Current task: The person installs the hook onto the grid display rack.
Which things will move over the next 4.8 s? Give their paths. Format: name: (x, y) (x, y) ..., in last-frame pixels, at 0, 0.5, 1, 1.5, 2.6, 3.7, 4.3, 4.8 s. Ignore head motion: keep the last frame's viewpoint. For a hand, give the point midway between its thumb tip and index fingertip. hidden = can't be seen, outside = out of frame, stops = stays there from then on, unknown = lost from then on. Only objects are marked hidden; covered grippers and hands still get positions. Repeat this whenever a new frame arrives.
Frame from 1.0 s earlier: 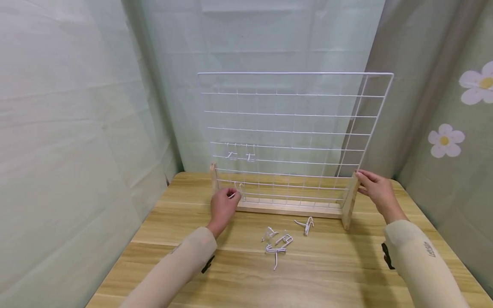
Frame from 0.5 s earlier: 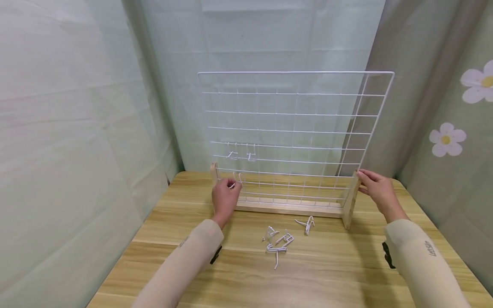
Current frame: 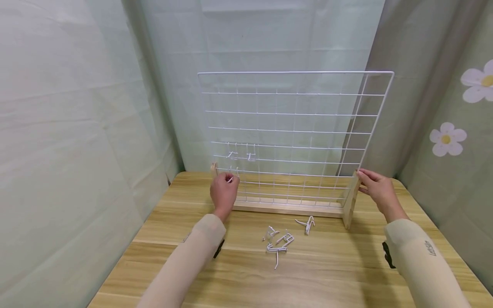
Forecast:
left hand: (225, 179) (227, 178) (228, 178) (228, 180) (225, 190) (244, 207) (259, 226) (264, 230)

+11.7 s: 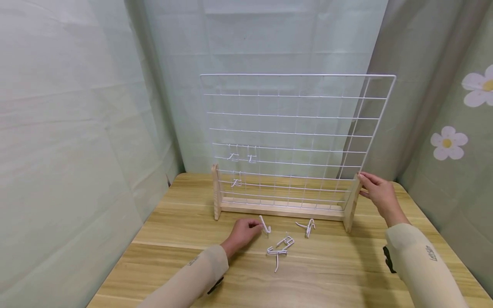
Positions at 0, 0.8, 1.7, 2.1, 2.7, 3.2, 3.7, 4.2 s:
white wire hook: (264, 225) (263, 231) (261, 225) (259, 217) (252, 206) (248, 196) (249, 186) (250, 180)
left hand: (254, 228) (254, 236) (251, 228) (250, 220) (247, 208) (242, 198) (243, 189) (243, 182)

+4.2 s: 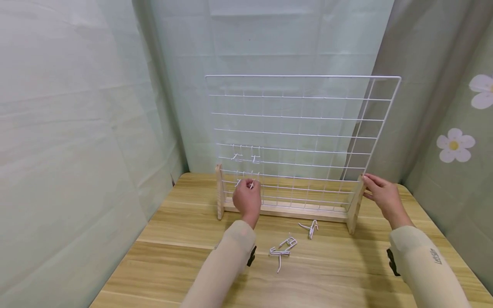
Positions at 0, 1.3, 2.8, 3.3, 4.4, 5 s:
left hand: (246, 183) (249, 185) (211, 183) (208, 162) stops

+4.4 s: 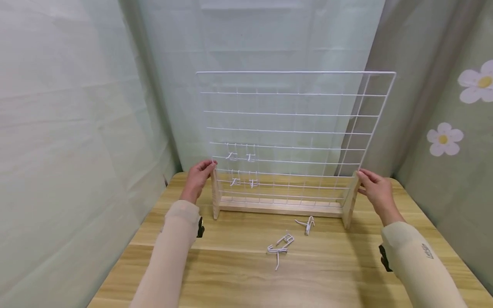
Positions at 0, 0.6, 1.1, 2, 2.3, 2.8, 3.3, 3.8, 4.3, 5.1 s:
right hand: (351, 170) (352, 172) (348, 182) (310, 215) (304, 221) (301, 224) (306, 224) (311, 223) stops

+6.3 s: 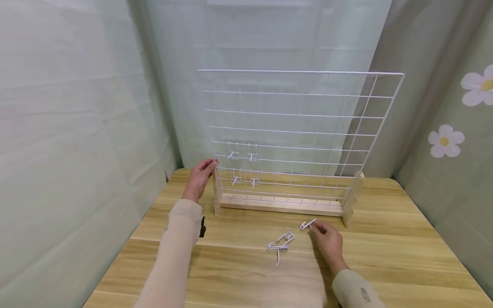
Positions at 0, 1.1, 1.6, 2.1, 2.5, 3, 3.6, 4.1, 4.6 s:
white wire hook: (308, 225) (308, 225) (308, 223) (311, 221) (313, 217) (318, 209) (322, 195) (324, 184) (326, 172)
right hand: (305, 227) (303, 228) (304, 227) (305, 224) (307, 221) (311, 211) (316, 197) (317, 186) (319, 175)

